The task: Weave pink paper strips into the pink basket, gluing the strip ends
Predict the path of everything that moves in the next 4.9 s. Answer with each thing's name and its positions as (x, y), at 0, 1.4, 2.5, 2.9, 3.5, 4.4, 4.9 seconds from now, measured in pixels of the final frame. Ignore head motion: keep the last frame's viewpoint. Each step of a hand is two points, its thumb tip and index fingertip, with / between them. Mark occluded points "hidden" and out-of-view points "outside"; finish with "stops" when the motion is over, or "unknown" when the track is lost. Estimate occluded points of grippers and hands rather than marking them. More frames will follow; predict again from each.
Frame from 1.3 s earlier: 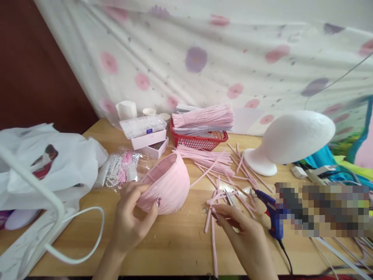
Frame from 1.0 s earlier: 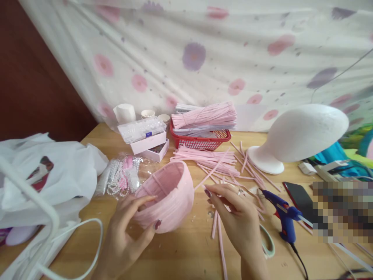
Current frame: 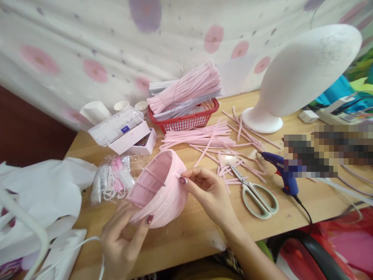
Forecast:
left hand: (146, 213)/(147, 215) (153, 215)/(150, 226) (151, 214)/(150, 224) (154, 216)/(153, 227) (154, 218)/(152, 231) (156, 209)/(152, 220) (152, 198)/(141, 189)
right hand: (182, 180)/(181, 178) (188, 182)/(190, 191) (185, 184)/(194, 190) (181, 186)/(196, 190) (184, 205)/(201, 201) (219, 188)/(224, 188) outside

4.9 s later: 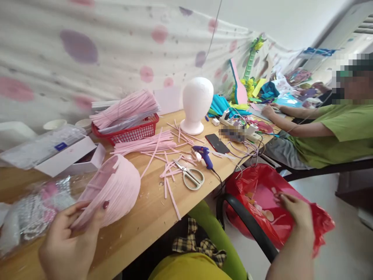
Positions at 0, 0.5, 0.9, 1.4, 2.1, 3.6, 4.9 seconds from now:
pink woven basket: (111, 191) (112, 190) (112, 201) (120, 193) (126, 190) stops
left hand: (100, 208)/(85, 202) (107, 204)/(98, 208) (120, 227)/(127, 224) (95, 201)/(85, 184) (116, 204)/(109, 188) (118, 199)/(100, 189) (120, 196)/(99, 180)
right hand: (280, 181)/(279, 191) (273, 168)/(270, 177) (133, 200)/(135, 174) (151, 175)/(134, 169) (141, 185)/(135, 173) (145, 184)/(136, 172) (147, 181)/(137, 170)

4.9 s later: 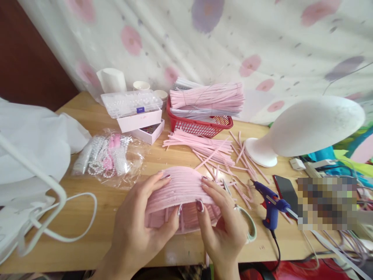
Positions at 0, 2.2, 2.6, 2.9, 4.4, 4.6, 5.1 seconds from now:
right hand: (202, 203)/(202, 188) (207, 194)/(208, 181) (207, 200)/(205, 183) (204, 198)/(202, 183) (198, 200)/(205, 183) (199, 209)/(206, 186) (206, 197)/(200, 193)

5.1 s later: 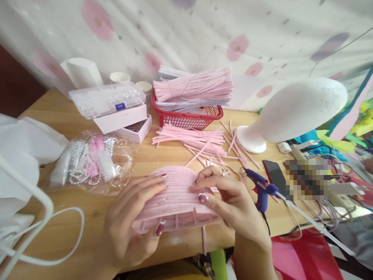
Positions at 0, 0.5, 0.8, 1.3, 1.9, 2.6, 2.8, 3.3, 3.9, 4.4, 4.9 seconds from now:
pink woven basket: (176, 200) (180, 202) (183, 208) (184, 211) stops
left hand: (161, 217)/(165, 189) (164, 215)/(170, 186) (163, 196)/(171, 176) (235, 161)/(215, 119) (304, 188)/(250, 176) (202, 39)/(214, 60) (158, 24)/(232, 47) unknown
right hand: (198, 197)/(192, 193) (193, 176)/(195, 177) (204, 154)/(200, 152) (264, 114)/(255, 128) outside/(304, 112) (290, 163)/(255, 149) (316, 128)/(274, 96) (299, 119)/(238, 138) unknown

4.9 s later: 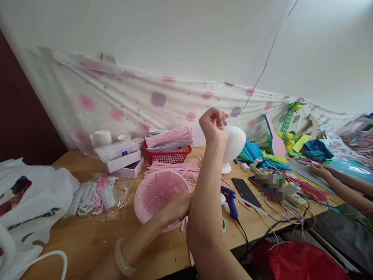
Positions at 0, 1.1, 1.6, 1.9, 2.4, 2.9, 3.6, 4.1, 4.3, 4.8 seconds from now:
right hand: (224, 112)/(229, 121) (195, 116)/(204, 116) (194, 117)/(200, 115) unknown

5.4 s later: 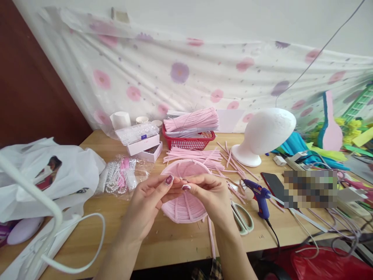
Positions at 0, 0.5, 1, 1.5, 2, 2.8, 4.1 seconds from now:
left hand: (175, 179)/(176, 181) (171, 181)/(181, 177) (171, 194)/(185, 183) (168, 182)/(169, 168) (167, 161)/(162, 165) (175, 170)/(175, 175) (173, 199)/(176, 196)
right hand: (182, 184)/(187, 182) (192, 173)/(183, 174) (197, 174)/(191, 182) (202, 167)/(193, 175) unknown

